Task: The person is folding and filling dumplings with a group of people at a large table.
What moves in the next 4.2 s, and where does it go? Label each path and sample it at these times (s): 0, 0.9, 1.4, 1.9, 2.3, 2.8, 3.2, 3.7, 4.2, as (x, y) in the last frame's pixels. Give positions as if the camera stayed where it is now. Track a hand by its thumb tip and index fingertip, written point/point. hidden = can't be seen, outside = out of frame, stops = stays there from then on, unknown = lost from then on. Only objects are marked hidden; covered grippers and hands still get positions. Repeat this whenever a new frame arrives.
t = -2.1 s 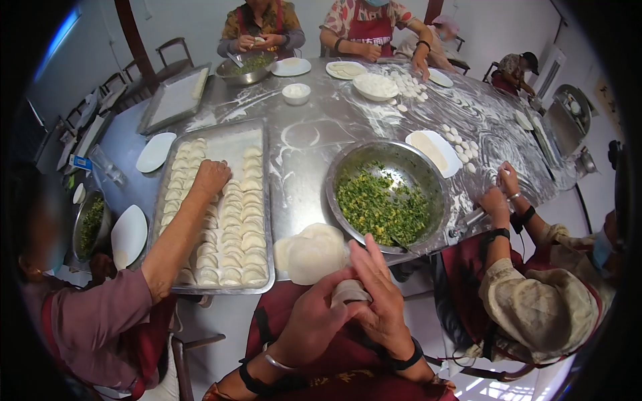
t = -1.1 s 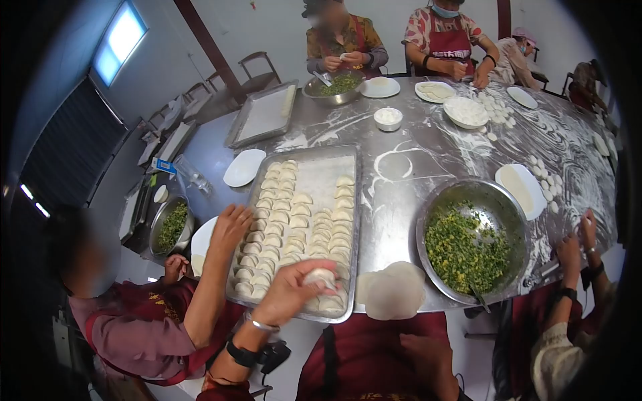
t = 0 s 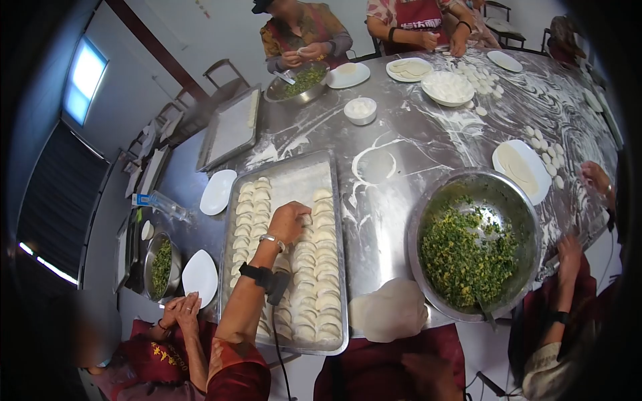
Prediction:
dumpling wrapper with green filling: (388, 313) (388, 313) (402, 313) (396, 310) (392, 320) (394, 342) (395, 319) (417, 299) (419, 293)
flat metal filling spatula: (485, 313) (485, 313) (485, 313) (485, 313) (485, 313) (474, 315) (507, 287) (491, 245) (480, 246)
left hand: (299, 221)/(309, 212) (370, 325)/(381, 304) (393, 326)/(394, 299) (387, 304)/(387, 299) (375, 339)/(375, 337) (384, 361)/(398, 354) (401, 341)/(409, 324) (413, 312)/(423, 293) (413, 302)/(427, 285)
right hand: (411, 363)/(406, 353) (411, 378)/(406, 370) (414, 388)/(407, 382) (414, 391)/(408, 381) (418, 384)/(415, 374) (478, 335)/(485, 323) (521, 289)/(520, 285) (508, 240)/(502, 241) (498, 246)/(491, 245)

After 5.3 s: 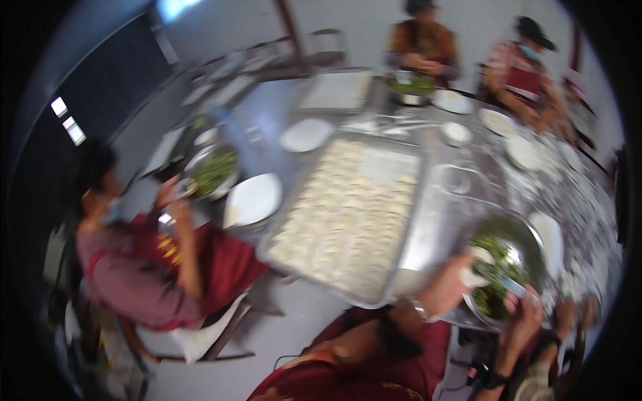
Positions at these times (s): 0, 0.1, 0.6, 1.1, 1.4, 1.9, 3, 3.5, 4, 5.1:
dumpling wrapper with green filling: (475, 268) (476, 269) (469, 275) (467, 272) (468, 271) (466, 268) (484, 267) (486, 281) (488, 286) (490, 315)
flat metal filling spatula: (510, 286) (505, 281) (521, 281) (505, 272) (508, 274) (508, 275) (483, 290) (504, 298) (501, 297) hidden
left hand: (468, 251)/(484, 254) (472, 252)/(488, 256) (468, 269)/(478, 270) (458, 254)/(473, 259) (458, 254)/(473, 258) (468, 262)/(475, 257) (477, 248)/(492, 252) (479, 261)/(494, 265) (482, 266)/(495, 272) (488, 301)/(500, 300)
right hand: (529, 290)/(526, 284) (525, 286)/(520, 283) (542, 275)/(538, 274) (521, 273)/(517, 270) (524, 276)/(520, 272) (523, 278)/(516, 276) (489, 315)/(492, 307) (526, 300)/(520, 296) (524, 302)/(519, 298) (484, 334)/(493, 328)

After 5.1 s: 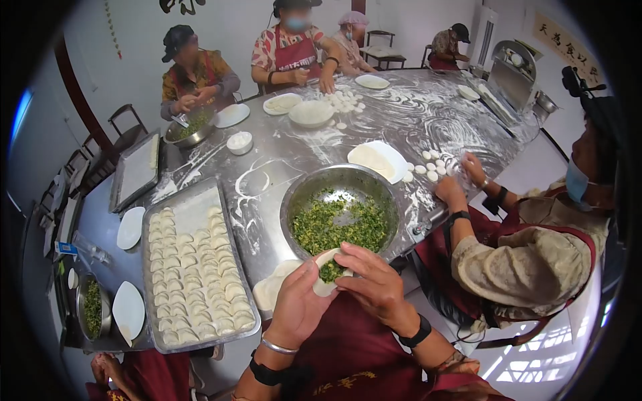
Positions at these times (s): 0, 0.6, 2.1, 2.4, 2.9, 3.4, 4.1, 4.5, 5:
dumpling wrapper with green filling: (329, 271) (323, 272) (327, 279) (327, 283) (329, 288) (326, 294) (325, 283) (326, 291) (326, 295)
left hand: (311, 263)/(332, 251) (332, 279)/(330, 256) (327, 285)/(323, 265) (328, 288)/(325, 267) (327, 294)/(325, 270) (320, 300)/(327, 271) (329, 291)/(324, 267) (328, 298)/(321, 268) (331, 301)/(323, 271)
right hand: (344, 287)/(341, 278) (336, 269)/(335, 262) (337, 280)/(339, 260) (333, 285)/(334, 271) (332, 292)/(329, 268) (333, 297)/(328, 285) (331, 285)/(333, 275) (330, 292)/(330, 277) (329, 300)/(326, 289)

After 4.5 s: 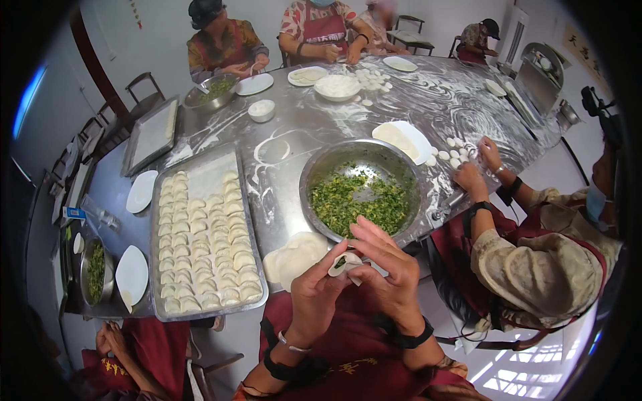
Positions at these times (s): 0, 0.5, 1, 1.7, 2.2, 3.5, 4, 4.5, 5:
dumpling wrapper with green filling: (346, 266) (344, 271) (344, 278) (352, 288) (344, 288) (334, 282) (336, 279) (344, 279) (341, 290)
left hand: (347, 274)/(343, 241) (350, 277)/(343, 245) (350, 284)/(340, 243) (349, 293)/(346, 258) (346, 298)/(343, 269) (318, 284)/(337, 260) (321, 286)/(333, 250) (326, 281)/(342, 252) (316, 279)/(353, 262)
right hand: (350, 267)/(352, 250) (348, 276)/(346, 263) (341, 285)/(340, 273) (340, 293)/(331, 269) (334, 296)/(331, 284) (330, 290)/(322, 254) (343, 274)/(345, 262) (343, 274)/(345, 262) (345, 292)/(341, 280)

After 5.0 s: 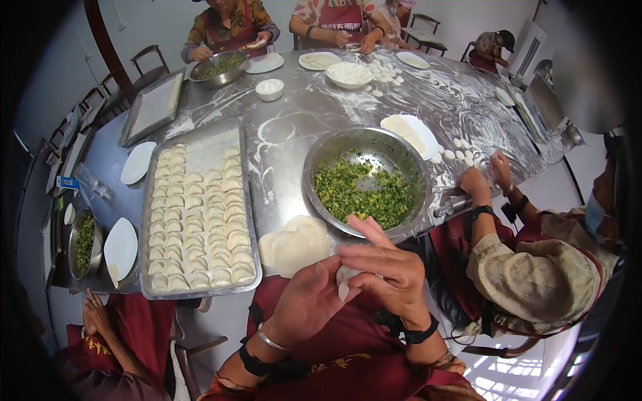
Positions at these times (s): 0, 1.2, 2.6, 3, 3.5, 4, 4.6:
dumpling wrapper with green filling: (346, 279) (351, 272) (336, 277) (333, 276) (333, 269) (320, 259) (212, 151)
left hand: (321, 265)/(359, 251) (351, 278)/(356, 253) (354, 281)/(343, 249) (352, 283)/(341, 252) (320, 264)/(342, 244) (319, 253)/(332, 235) (214, 156)/(217, 142)
right hand: (350, 282)/(347, 268) (352, 269)/(351, 263) (338, 287)/(333, 266) (337, 281)/(332, 253) (330, 276)/(327, 238) (313, 265)/(323, 225) (341, 298)/(333, 286)

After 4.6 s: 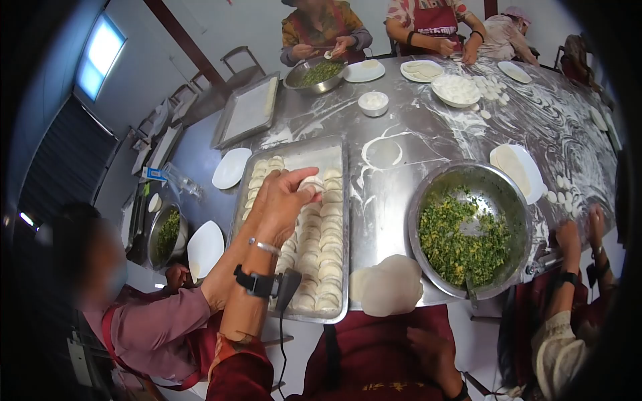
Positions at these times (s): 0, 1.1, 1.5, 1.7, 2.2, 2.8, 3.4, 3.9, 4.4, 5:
dumpling wrapper with green filling: (311, 184) (333, 161) (336, 163) (335, 164) stops
round dough wrapper: (388, 290) (388, 290) (388, 290) (388, 290) (388, 290) (388, 290) (384, 297) (390, 295) (396, 311) (426, 321)
left hand: (313, 191)/(317, 173) (331, 165)/(337, 158) (331, 169)/(335, 157) (332, 167)/(336, 158) (351, 284)/(358, 267) (382, 325)/(390, 317) (392, 315)/(401, 312) (392, 316)/(403, 314) (395, 324)/(404, 323) (421, 322)/(413, 321)
right hand: (414, 347)/(411, 335) (420, 331)/(416, 322) (419, 332)/(415, 322) (421, 336)/(419, 324) (395, 301)/(396, 284) (402, 307)/(405, 295) (403, 314)/(404, 305) (416, 315)/(423, 302) (411, 315)/(418, 300) (429, 314)/(429, 306)

